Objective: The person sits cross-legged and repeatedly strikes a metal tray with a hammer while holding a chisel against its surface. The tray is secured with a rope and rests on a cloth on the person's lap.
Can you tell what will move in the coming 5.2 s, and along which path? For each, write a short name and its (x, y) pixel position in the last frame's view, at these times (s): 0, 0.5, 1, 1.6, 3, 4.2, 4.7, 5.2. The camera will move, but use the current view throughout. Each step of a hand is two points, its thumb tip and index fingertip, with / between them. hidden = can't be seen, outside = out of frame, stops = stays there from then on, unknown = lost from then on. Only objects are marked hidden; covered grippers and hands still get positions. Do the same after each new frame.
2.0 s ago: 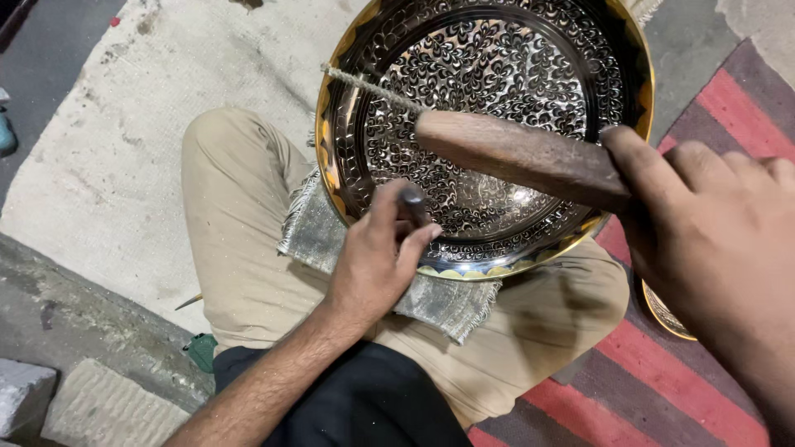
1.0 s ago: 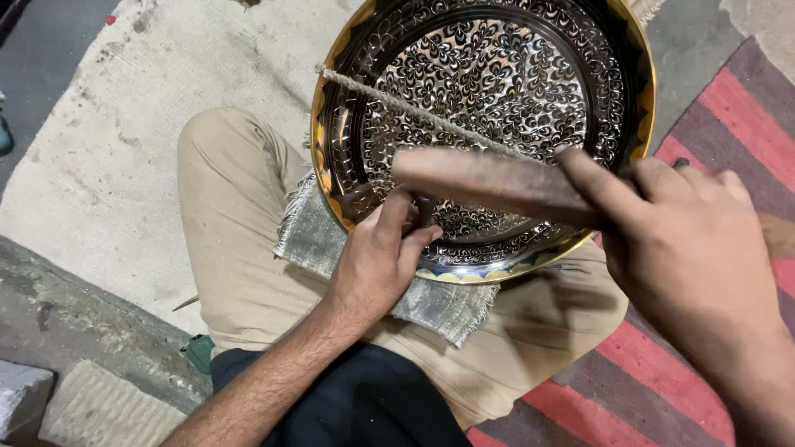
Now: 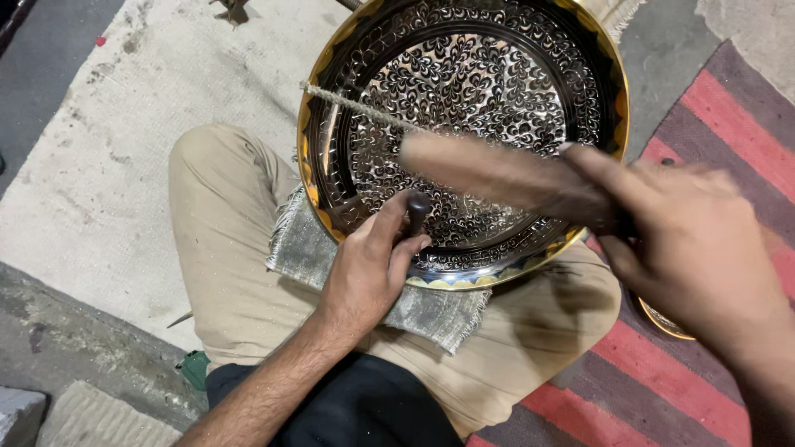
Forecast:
wooden mallet stick: (528, 181) (531, 191) (610, 283) (589, 318) (598, 312) (557, 322) (573, 322) (607, 311)
dark metal chisel: (416, 214) (410, 220) (427, 197) (478, 237) (474, 241) (476, 241) (478, 247) (479, 247)
left hand: (423, 237)/(410, 188) (424, 241)/(404, 202) (432, 237)/(433, 181) (446, 264)/(491, 220) (442, 263)/(491, 226) (448, 264)/(490, 226) (448, 267)/(488, 234) (447, 269)/(488, 236)
right hand: (596, 236)/(577, 152) (614, 221)/(588, 150) (549, 349)/(580, 322) (522, 338)/(562, 318) (530, 330)/(567, 310) (538, 360)/(583, 330) (519, 346)/(569, 326) (522, 335)/(565, 315)

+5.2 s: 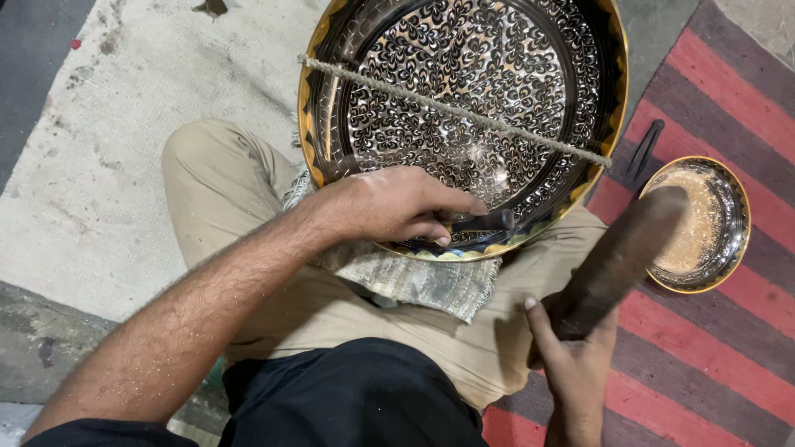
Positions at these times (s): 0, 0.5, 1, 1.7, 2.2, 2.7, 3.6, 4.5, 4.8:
wooden mallet stick: (609, 273) (584, 291) (567, 288) (563, 281) (556, 270) (576, 279) (591, 295) (580, 276) (600, 264)
dark metal chisel: (481, 222) (481, 225) (481, 227) (485, 218) (485, 222) (488, 224) (485, 229) (484, 207) (485, 218)
left hand: (451, 246)/(489, 210) (452, 244)/(490, 212) (452, 243)/(488, 215) (456, 241)/(495, 204) (458, 244)/(494, 208) (456, 245)/(494, 211) (454, 244)/(491, 216) (459, 234)/(485, 188) (458, 240)/(488, 201)
right hand: (528, 304)/(569, 282) (533, 320)/(575, 286) (539, 328)/(581, 299) (553, 323)/(592, 287) (541, 299)/(574, 287) (540, 302)/(573, 279) (543, 320)/(579, 303) (557, 316)/(595, 289) (554, 303)/(590, 276)

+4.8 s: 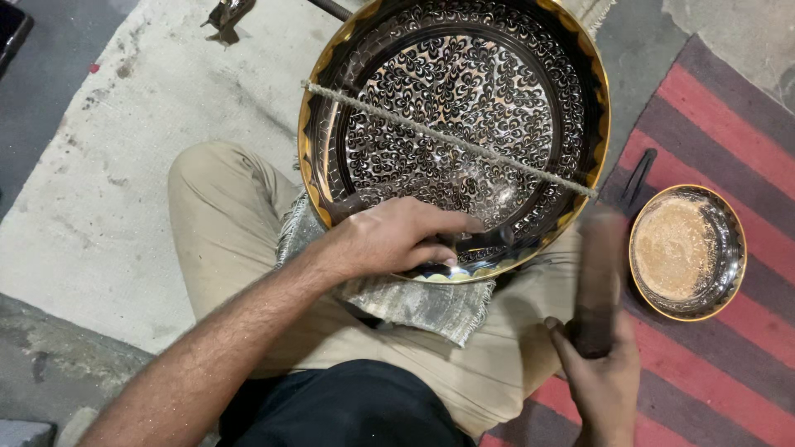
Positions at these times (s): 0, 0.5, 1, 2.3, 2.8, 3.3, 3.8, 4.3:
wooden mallet stick: (598, 288) (612, 270) (552, 280) (569, 298) (576, 276) (585, 280) (603, 284) (599, 290)
right hand: (552, 328)/(588, 300) (550, 310)/(590, 274) (545, 315)/(580, 284) (578, 345)/(605, 310) (565, 312)/(598, 282) (570, 311)/(602, 290) (566, 318)/(595, 295) (599, 324)/(631, 301)

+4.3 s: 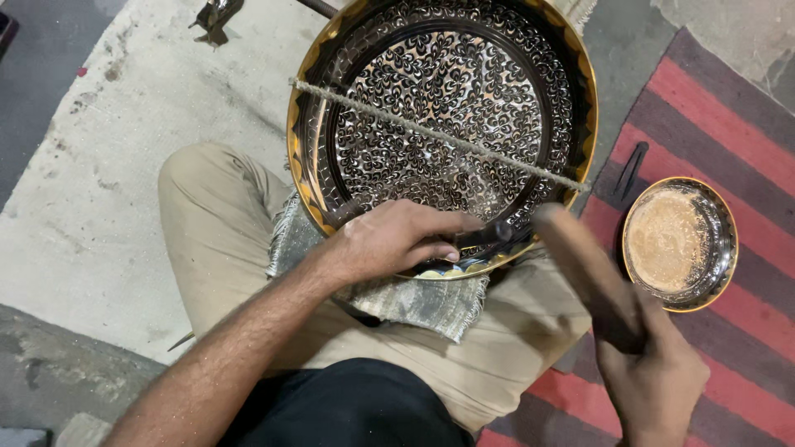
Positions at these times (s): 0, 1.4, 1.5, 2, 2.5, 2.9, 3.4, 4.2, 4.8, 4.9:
wooden mallet stick: (594, 283) (518, 220) (505, 221) (664, 151) (518, 193) (532, 177) (520, 189) (540, 185) (497, 184) (511, 210)
dark metal chisel: (481, 236) (394, 205) (396, 204) (400, 207) (402, 204) (405, 203) (409, 203) (402, 203) (368, 212) (325, 201)
left hand: (455, 259)/(481, 223) (397, 226)/(386, 183) (396, 228)/(387, 183) (401, 232)/(389, 185) (402, 232)/(390, 177) (404, 232)/(392, 173) (404, 231)/(395, 180) (403, 231)/(392, 182) (389, 228)/(366, 204) (358, 214)/(327, 188)
right hand: (594, 317)/(625, 293) (538, 277)/(558, 214) (551, 268)/(554, 208) (578, 217)/(614, 144) (572, 241)/(566, 165) (570, 235)/(572, 161) (572, 237)/(570, 167) (619, 223)/(596, 151) (589, 223)/(563, 148) (606, 251)/(585, 185)

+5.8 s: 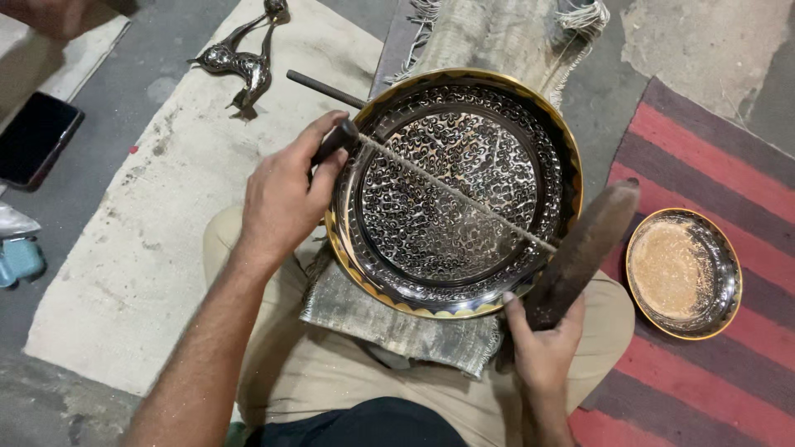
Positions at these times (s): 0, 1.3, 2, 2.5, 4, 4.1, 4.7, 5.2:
wooden mallet stick: (578, 263) (601, 312) (600, 254) (599, 328) (540, 310) (591, 315) (543, 323) (571, 327)
dark metal chisel: (333, 143) (379, 218) (456, 220) (461, 258) (473, 270) stops
left hand: (340, 158)/(338, 115) (387, 243)/(385, 219) (457, 241)/(462, 202) (452, 289)/(467, 241) (448, 294)/(476, 261) stops
right hand: (511, 296)/(552, 270) (560, 356)/(580, 332) (598, 305)/(638, 258) (544, 372)/(570, 351) (535, 349)/(566, 321) (535, 351)/(563, 320) (542, 365)/(573, 339) (543, 363)/(569, 337)

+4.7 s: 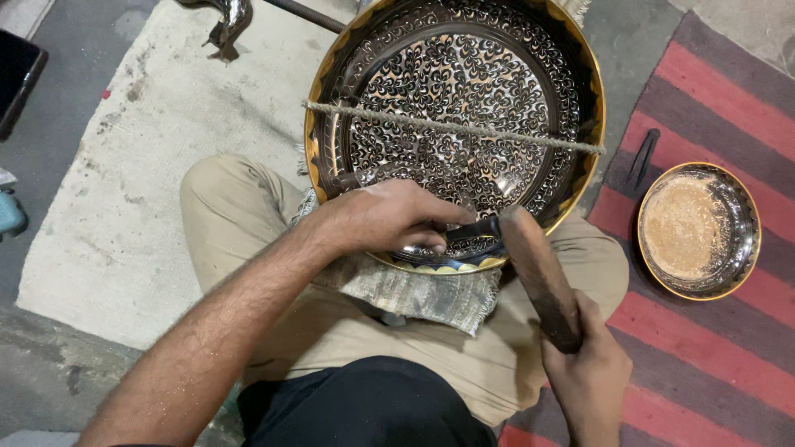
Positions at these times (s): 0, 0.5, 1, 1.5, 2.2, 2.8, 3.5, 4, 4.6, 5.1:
wooden mallet stick: (544, 283) (573, 287) (550, 277) (557, 251) (545, 176) (565, 176) (581, 193) (692, 176) (535, 206) (520, 168)
dark metal chisel: (472, 231) (473, 230) (471, 228) (434, 210) (434, 206) (439, 208) (443, 210) (440, 212) (416, 219) (410, 218)
left hand: (446, 249)/(479, 216) (446, 249)/(479, 218) (449, 247)/(476, 213) (435, 236)/(430, 189) (433, 237)/(426, 189) (433, 238)/(430, 190) (435, 237)/(436, 190) (435, 236)/(436, 192) (426, 238)/(414, 199) (421, 238)/(404, 203)
right hand: (540, 325)/(574, 300) (541, 323)/(570, 297) (560, 316)/(594, 285) (563, 306)/(585, 256) (549, 243)/(557, 178) (568, 258)/(576, 201) (580, 261)/(589, 206) (600, 231)/(636, 197) (591, 243)/(595, 189) (590, 209)/(572, 139)

